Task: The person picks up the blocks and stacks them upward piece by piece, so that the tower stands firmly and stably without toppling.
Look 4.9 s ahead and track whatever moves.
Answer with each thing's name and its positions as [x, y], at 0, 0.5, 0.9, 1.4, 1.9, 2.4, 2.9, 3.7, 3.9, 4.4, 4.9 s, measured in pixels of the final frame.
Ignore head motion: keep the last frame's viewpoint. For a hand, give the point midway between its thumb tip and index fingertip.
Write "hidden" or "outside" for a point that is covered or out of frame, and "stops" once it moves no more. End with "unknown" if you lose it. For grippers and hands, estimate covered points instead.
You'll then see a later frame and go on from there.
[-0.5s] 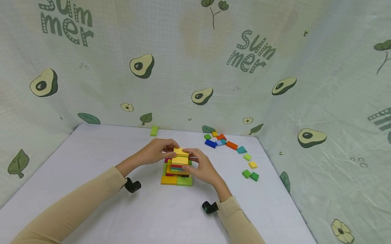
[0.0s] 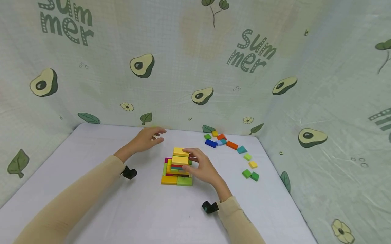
lime green rectangular block: [154, 131] [154, 131] [155, 130] [153, 137] [154, 138] [155, 140] [159, 142] [173, 155] [175, 156] [179, 158] [181, 158]
left hand: [164, 137] [155, 134] [155, 136] [155, 139] [155, 142] [153, 143] [158, 144] [171, 157] [173, 159] [176, 161] [178, 162]

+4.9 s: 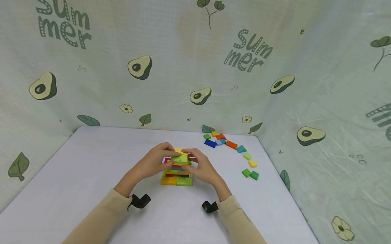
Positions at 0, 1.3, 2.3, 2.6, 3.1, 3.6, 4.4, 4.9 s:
light blue square block: [218, 142] [218, 142] [218, 142] hidden hidden hidden [219, 146] [198, 145]
right hand: [181, 161] [182, 160] [193, 154] [207, 145] [210, 146] [211, 147] [220, 149] [200, 147]

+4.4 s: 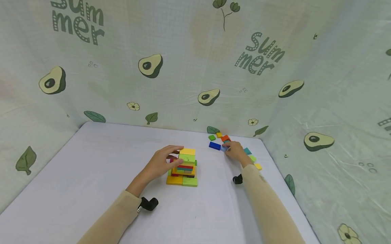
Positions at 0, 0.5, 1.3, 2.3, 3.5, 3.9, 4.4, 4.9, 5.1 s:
light blue square block: [225, 148] [206, 146] [187, 149] stops
teal square block: [227, 142] [227, 142] [227, 142] [227, 142] [226, 147] [226, 152] [223, 151] [200, 148] [195, 149]
right hand: [226, 150] [207, 148] [189, 151] [189, 149] [226, 150] [227, 154] [223, 153] [200, 151] [195, 152]

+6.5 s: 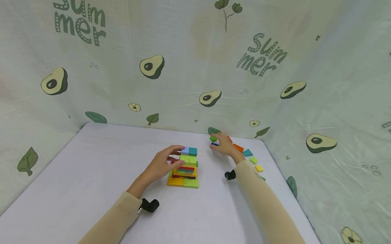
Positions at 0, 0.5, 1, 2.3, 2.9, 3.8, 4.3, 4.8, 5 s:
green square block: [213, 139] [212, 140] [210, 143] [201, 149] [192, 159] [187, 157] stops
right hand: [211, 141] [209, 143] [209, 146] [202, 151] [193, 163] [189, 163] [187, 163] [190, 161] [202, 153]

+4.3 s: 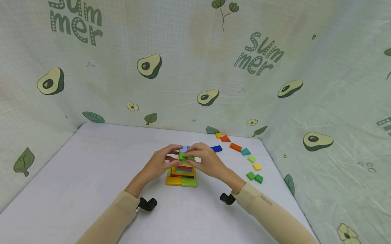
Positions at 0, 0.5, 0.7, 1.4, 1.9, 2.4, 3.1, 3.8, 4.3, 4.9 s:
golden yellow square block: [219, 135] [219, 135] [219, 135] [219, 135] [216, 136] [212, 141] [209, 144] [199, 150] [193, 155] [191, 157]
right hand: [185, 162] [188, 160] [200, 152] [218, 140] [216, 140] [212, 144] [209, 145] [199, 152] [193, 158] [192, 161]

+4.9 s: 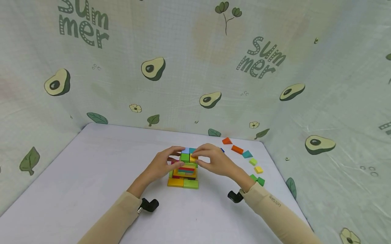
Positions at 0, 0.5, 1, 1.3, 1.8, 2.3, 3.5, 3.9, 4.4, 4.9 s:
lime green square block: [253, 162] [253, 162] [253, 162] [253, 162] [253, 161] [253, 161] [200, 147] [191, 149] [189, 149] [187, 149]
right hand: [194, 162] [194, 162] [194, 163] [198, 160] [241, 155] [253, 162] [200, 150] [190, 152] stops

